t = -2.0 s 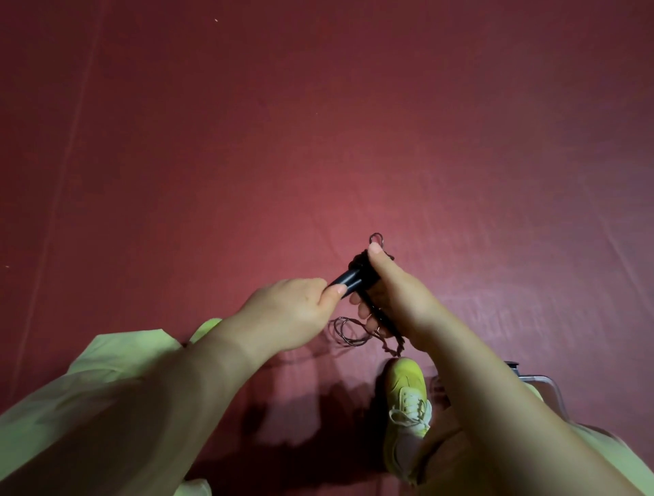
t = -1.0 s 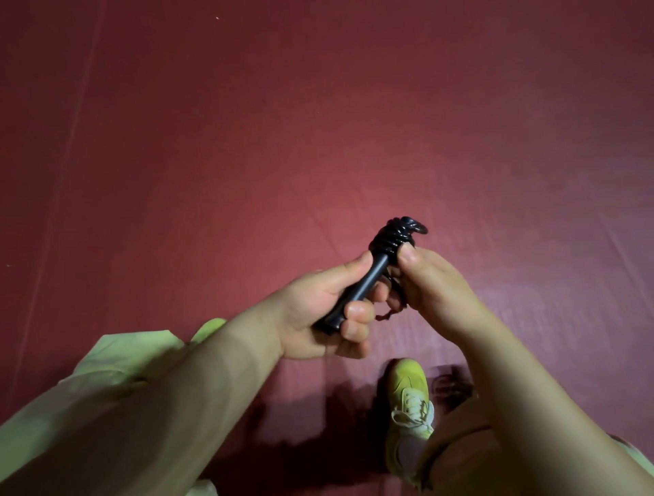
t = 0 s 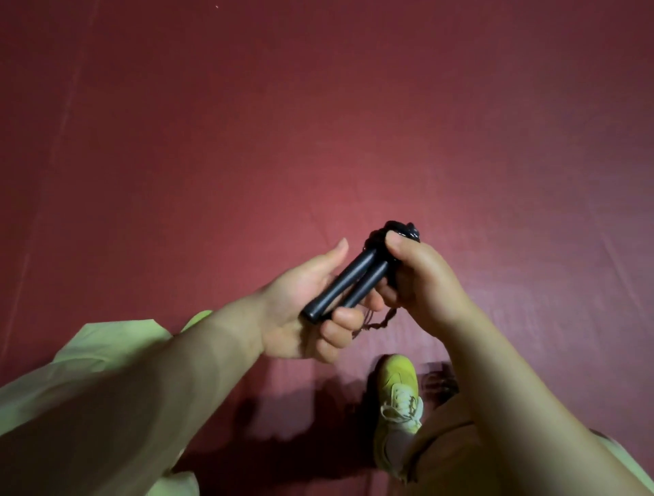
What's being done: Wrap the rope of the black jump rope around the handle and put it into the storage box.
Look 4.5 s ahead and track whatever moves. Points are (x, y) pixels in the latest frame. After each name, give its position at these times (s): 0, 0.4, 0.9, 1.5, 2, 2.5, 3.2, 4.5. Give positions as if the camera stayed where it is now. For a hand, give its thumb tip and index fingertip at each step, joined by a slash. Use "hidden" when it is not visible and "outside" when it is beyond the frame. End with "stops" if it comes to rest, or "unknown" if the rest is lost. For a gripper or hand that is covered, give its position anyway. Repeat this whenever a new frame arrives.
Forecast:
black jump rope: (374, 262) (351, 257) (354, 263) (364, 255) (355, 262) (366, 266) (362, 259) (368, 272)
left hand: (346, 240)/(376, 302) (340, 242)/(343, 293) (352, 269)/(325, 281) (336, 244)/(368, 301) (335, 254)/(328, 295) (367, 282)/(333, 303) (356, 266)/(357, 304) (370, 299)/(370, 325)
right hand: (380, 240)/(367, 268) (358, 241)/(358, 291) (360, 240)/(356, 286) (372, 233)/(373, 270) (364, 246)/(353, 290) (364, 246)/(365, 280) (373, 238)/(349, 276) (377, 249)/(360, 273)

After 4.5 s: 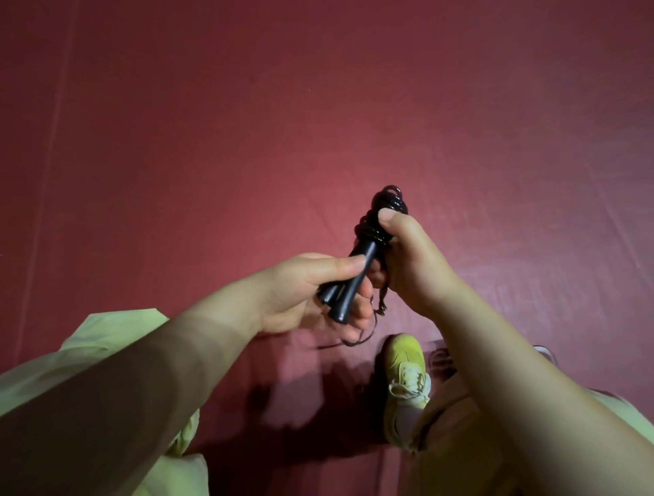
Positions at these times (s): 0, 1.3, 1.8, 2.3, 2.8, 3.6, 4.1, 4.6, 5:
black jump rope: (368, 243) (363, 232) (357, 235) (363, 248) (371, 241) (349, 255) (345, 250) (359, 253) (362, 252)
left hand: (371, 269)/(372, 296) (344, 227)/(377, 280) (355, 243)/(353, 268) (365, 269)/(340, 276) (343, 232)/(371, 296) (333, 246)/(343, 294) (331, 247)/(326, 277) (360, 278)/(322, 277) (356, 254)/(371, 308)
right hand: (375, 219)/(360, 247) (362, 205)/(358, 251) (374, 212)/(353, 262) (358, 220)/(354, 256) (369, 222)/(357, 246) (356, 231)/(363, 279) (357, 224)/(353, 280) (357, 229)/(354, 267) (366, 229)/(349, 257)

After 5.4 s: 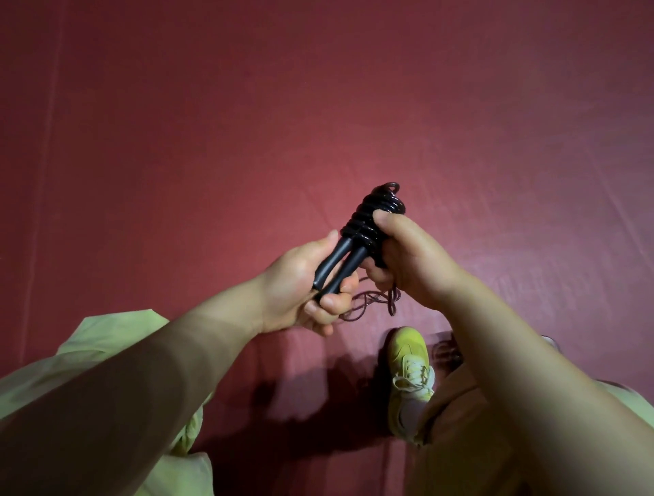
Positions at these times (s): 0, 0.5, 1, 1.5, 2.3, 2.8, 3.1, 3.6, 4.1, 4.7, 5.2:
black jump rope: (361, 239) (347, 246) (357, 248) (375, 230) (346, 238) (350, 241) (355, 232) (354, 232) (348, 230) (353, 248) (360, 236)
left hand: (343, 226)/(351, 288) (334, 239)/(336, 289) (347, 253)/(321, 282) (350, 217)/(413, 277) (330, 226)/(339, 276) (345, 237)/(343, 280) (354, 251)/(343, 269) (357, 258)/(331, 271) (333, 226)/(355, 276) (338, 251)/(325, 288) (366, 268)/(365, 291)
right hand: (369, 217)/(354, 246) (354, 220)/(354, 263) (341, 224)/(355, 271) (382, 206)/(351, 245) (350, 217)/(335, 275) (343, 217)/(347, 269) (353, 207)/(346, 258) (349, 212)/(348, 249) (356, 206)/(357, 263) (347, 217)/(341, 280) (357, 219)/(346, 256)

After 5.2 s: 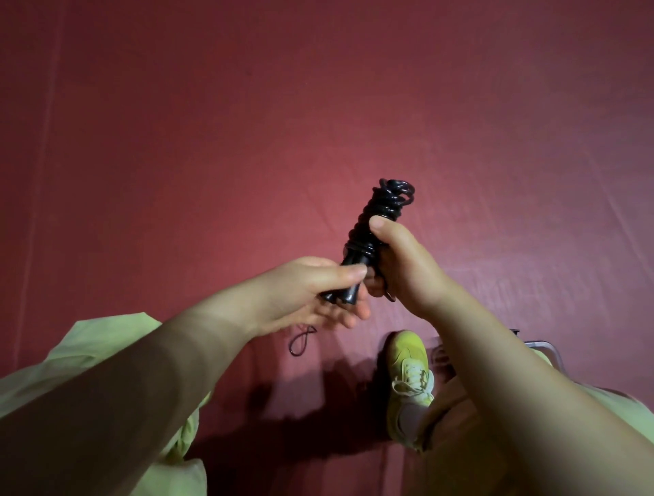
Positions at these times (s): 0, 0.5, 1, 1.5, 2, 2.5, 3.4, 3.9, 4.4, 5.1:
black jump rope: (365, 241) (361, 242) (348, 244) (346, 248) (360, 233) (350, 242) (353, 246) (346, 250) (358, 246) (342, 244)
left hand: (371, 274)/(369, 297) (358, 250)/(383, 282) (350, 243)/(350, 273) (343, 262)/(328, 275) (341, 225)/(355, 273) (344, 245)/(331, 276) (333, 226)/(355, 285) (332, 236)/(327, 287) (351, 238)/(346, 282) (345, 241)/(340, 278)
right hand: (363, 224)/(350, 261) (359, 227)/(335, 270) (350, 225)/(359, 282) (342, 224)/(342, 283) (361, 219)/(363, 258) (350, 222)/(350, 281) (343, 228)/(345, 281) (340, 239)/(350, 294) (353, 221)/(356, 265) (348, 228)/(347, 272)

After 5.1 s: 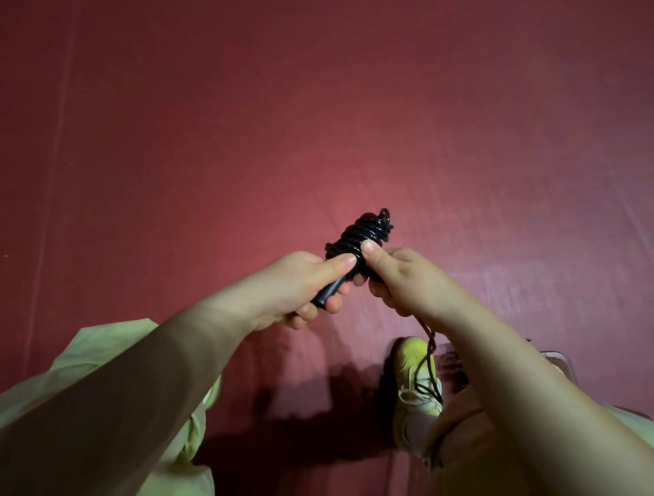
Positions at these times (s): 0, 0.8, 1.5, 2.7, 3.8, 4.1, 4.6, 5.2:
black jump rope: (353, 254) (361, 263) (360, 260) (460, 431) hidden hidden hidden hidden
left hand: (356, 252)/(350, 288) (371, 287)/(339, 303) (375, 269)/(358, 299) (451, 428)/(414, 490) unknown
right hand: (359, 237)/(357, 282) (359, 239)/(369, 286) (367, 222)/(376, 277) (474, 401)/(466, 470) unknown

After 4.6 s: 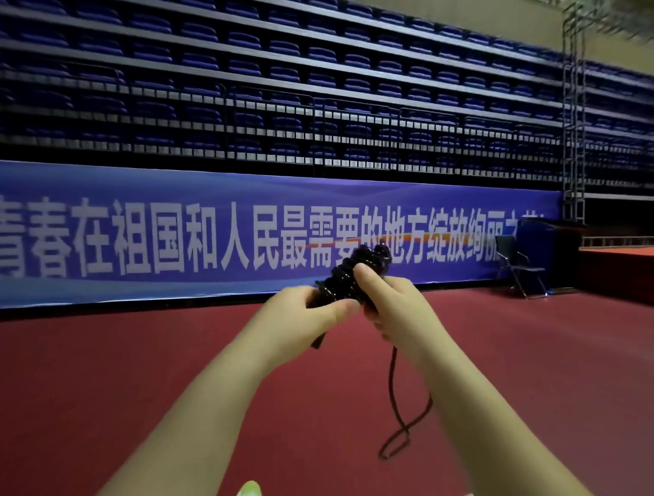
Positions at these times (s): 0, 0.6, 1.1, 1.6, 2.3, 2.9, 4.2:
black jump rope: (346, 284) (349, 290) (338, 302) (328, 326) (295, 328) (323, 329) (324, 343)
left hand: (355, 298)/(343, 312) (335, 272)/(371, 324) (353, 309)/(328, 345) (316, 312)/(376, 351) (295, 321)/(306, 354) (326, 313)/(323, 352) (307, 308)/(358, 362)
right hand: (348, 264)/(359, 304) (360, 256)/(359, 310) (337, 272)/(346, 327) (336, 294)/(337, 330) (312, 304)/(332, 350) (330, 301)/(347, 335) (336, 305)/(337, 346)

